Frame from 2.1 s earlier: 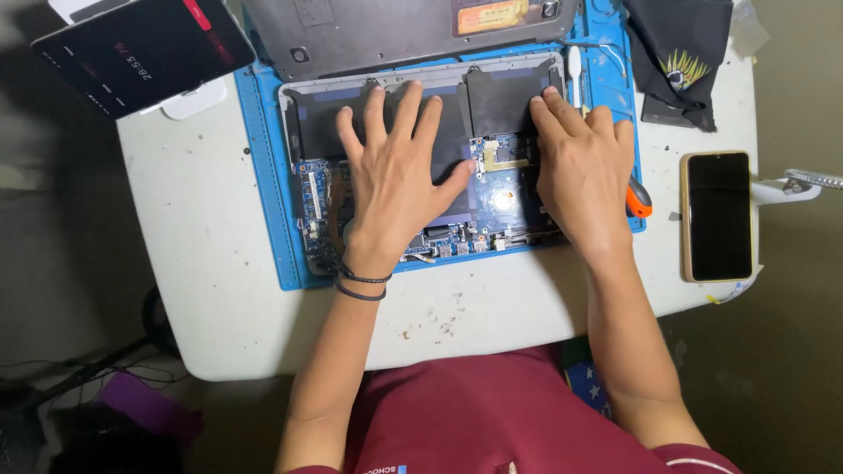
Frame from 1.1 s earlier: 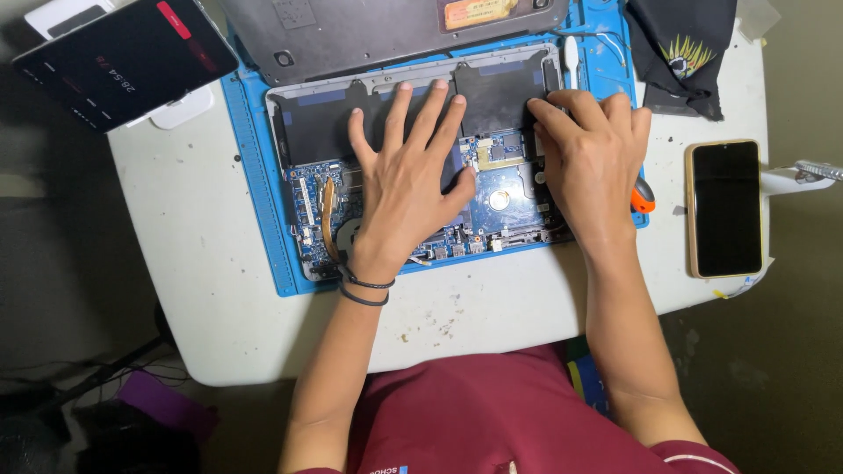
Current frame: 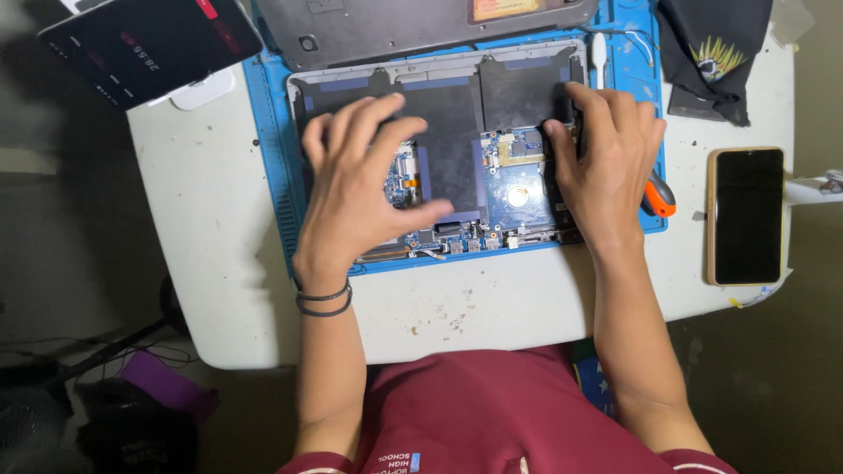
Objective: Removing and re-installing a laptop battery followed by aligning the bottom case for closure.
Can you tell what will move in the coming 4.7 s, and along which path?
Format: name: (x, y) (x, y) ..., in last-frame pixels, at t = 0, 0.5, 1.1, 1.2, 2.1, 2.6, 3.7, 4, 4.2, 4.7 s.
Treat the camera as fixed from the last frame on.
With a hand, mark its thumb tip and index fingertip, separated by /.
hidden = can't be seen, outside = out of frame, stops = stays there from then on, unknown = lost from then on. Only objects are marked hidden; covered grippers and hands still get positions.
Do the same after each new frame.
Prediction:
left hand: (453, 207)/(422, 128) (287, 142)/(291, 102) (314, 148)/(290, 99) (311, 150)/(287, 98) (298, 140)/(306, 118) (300, 141)/(303, 113) (303, 145)/(307, 114) (310, 145)/(314, 115) (314, 145)/(316, 116) (324, 129)/(305, 106)
right hand: (552, 117)/(569, 90) (551, 123)/(566, 83) (561, 98)/(582, 75) (558, 94)/(577, 71) (551, 99)/(563, 59) (556, 95)/(569, 51) (558, 97)/(576, 50) (559, 98)/(576, 51) (563, 98)/(583, 49) (591, 107)/(610, 72)

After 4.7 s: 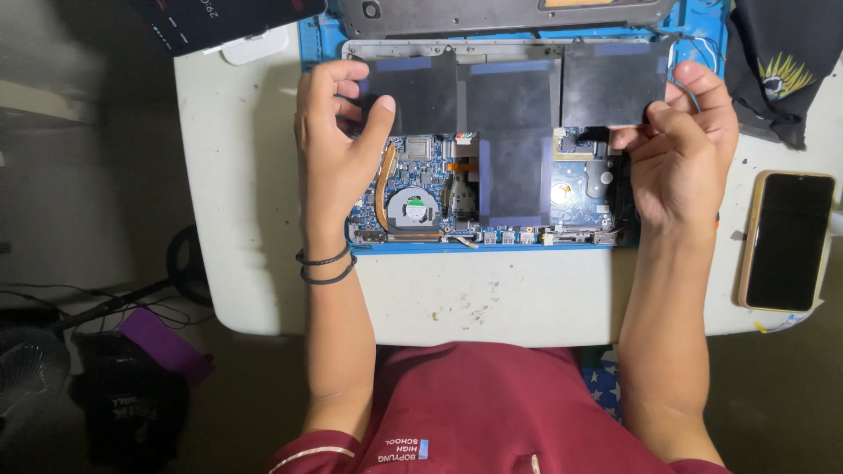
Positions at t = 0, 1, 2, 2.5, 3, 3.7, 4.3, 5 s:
black and blue T-shaped laptop battery: (511, 115) (476, 165) (494, 152) (454, 136) (464, 147) (494, 176) (503, 159) (494, 106)
left hand: (382, 103)/(366, 76) (444, 138)/(477, 153) (444, 232)/(449, 227) (436, 198)/(435, 226) (448, 180)/(420, 220) (412, 158)/(416, 147) (407, 174)/(419, 131) (369, 101)/(361, 54)
right hand: (652, 113)/(677, 78) (616, 158)/(596, 91) (625, 172)/(619, 165) (550, 213)/(549, 206) (611, 149)/(573, 105) (574, 205)/(610, 175) (587, 235)/(554, 258) (514, 167)/(532, 207)

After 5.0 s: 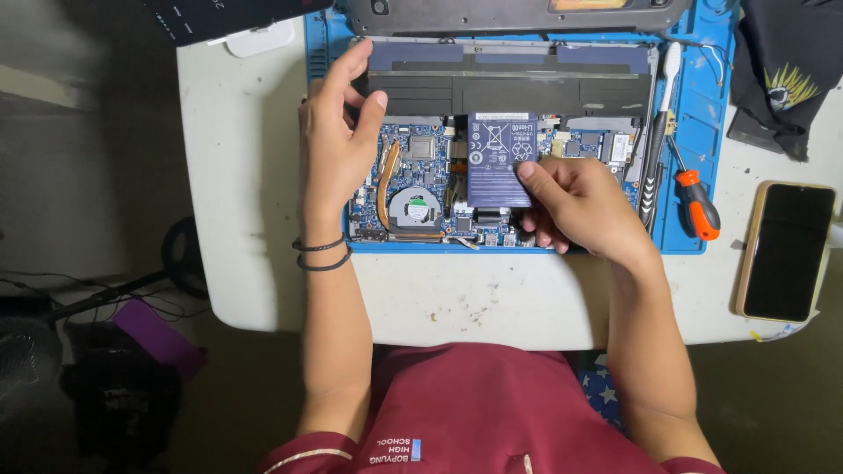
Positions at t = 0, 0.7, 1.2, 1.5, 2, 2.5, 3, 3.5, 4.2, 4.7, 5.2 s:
left hand: (375, 96)/(368, 47) (390, 106)/(390, 75) (389, 107)/(387, 97) (392, 109)/(394, 90) (482, 159)/(476, 96) (486, 163)/(476, 98) (427, 87)/(427, 48) (438, 98)/(427, 44) (463, 136)/(457, 126) (474, 146)/(469, 134) (478, 142)/(470, 133)
right hand: (520, 167)/(536, 209) (511, 175)/(542, 186) (511, 173)/(515, 129) (525, 165)/(520, 135) (517, 190)/(526, 151) (511, 207)/(525, 144) (504, 197)/(506, 164) (579, 138)/(615, 98) (618, 118)/(649, 77) (618, 121)/(638, 85) (623, 120)/(638, 89)

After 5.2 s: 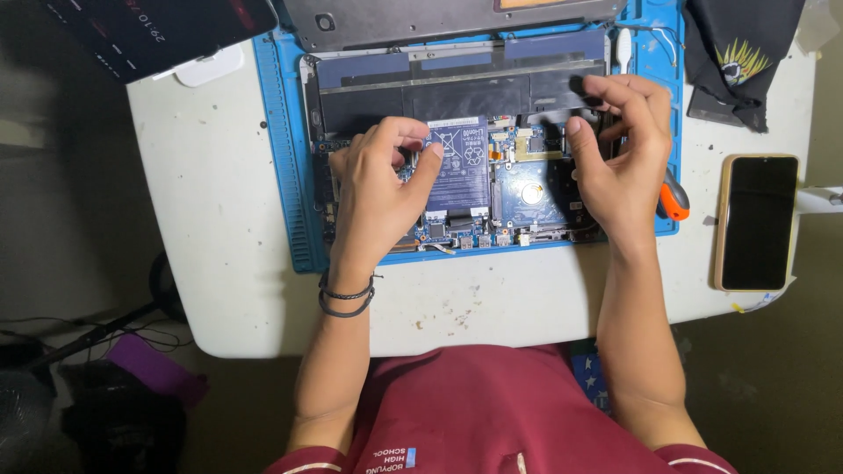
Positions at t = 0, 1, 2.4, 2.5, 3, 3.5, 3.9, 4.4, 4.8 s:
left hand: (436, 151)/(427, 142) (483, 153)/(481, 96) (467, 90)/(461, 71) (465, 89)/(461, 70) (400, 86)/(367, 46) (406, 107)/(344, 59) (411, 117)/(347, 72) (414, 115)/(350, 71) (429, 113)/(351, 73)
right hand: (576, 115)/(587, 83) (577, 115)/(585, 92) (570, 116)/(577, 90) (566, 115)/(575, 88) (570, 115)/(580, 84) (568, 115)/(564, 84) (559, 120)/(566, 85) (574, 106)/(584, 68) (571, 108)/(576, 71)

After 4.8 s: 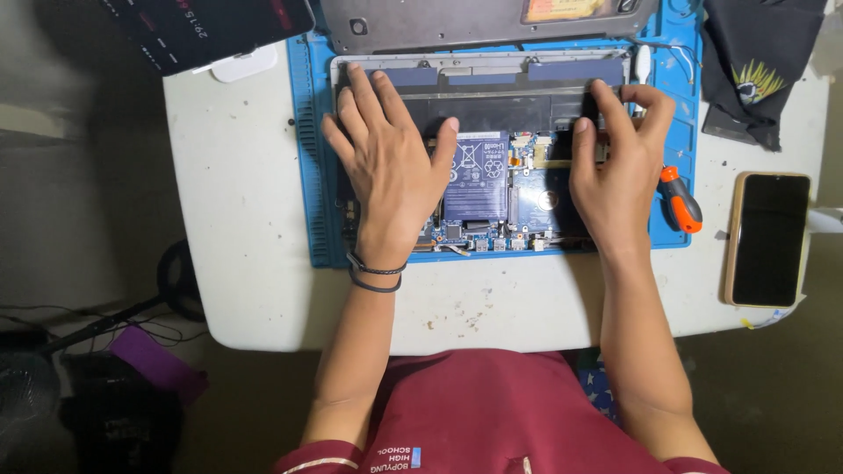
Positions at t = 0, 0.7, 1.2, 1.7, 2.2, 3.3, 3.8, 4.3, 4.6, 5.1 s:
left hand: (449, 118)/(377, 77) (496, 124)/(524, 59) (523, 122)/(525, 66) (504, 137)/(514, 86) (499, 141)/(512, 89) (469, 151)/(485, 100) (505, 145)/(505, 130) (506, 129)/(518, 67) (505, 128)/(524, 83) (507, 129)/(519, 91)
right hand: (588, 119)/(594, 84) (584, 119)/(592, 88) (591, 124)/(579, 92) (573, 122)/(566, 109) (529, 132)/(541, 125) (528, 139)/(534, 131) (521, 138)/(535, 131) stops

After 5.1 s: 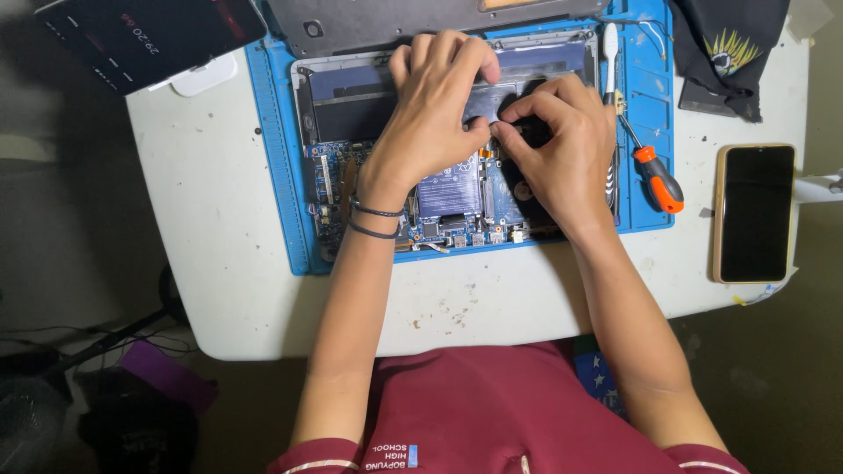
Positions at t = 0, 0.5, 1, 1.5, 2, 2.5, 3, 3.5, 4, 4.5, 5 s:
left hand: (479, 121)/(485, 81) (478, 122)/(483, 83) (470, 118)/(485, 84) (473, 116)/(485, 89) (471, 118)/(482, 95) (468, 123)/(480, 101) (462, 125)/(481, 102) (461, 125)/(479, 105) (353, 120)/(334, 91) (380, 123)/(343, 101) (383, 128)/(350, 106)
right hand: (494, 124)/(506, 119) (491, 120)/(507, 116) (492, 122)/(504, 113) (495, 126)/(497, 123) (502, 133)/(494, 129) (507, 126)/(499, 127) (509, 126)/(492, 130) (507, 134)/(493, 131) (578, 107)/(587, 85) (564, 104)/(589, 92) (540, 101)/(514, 56)

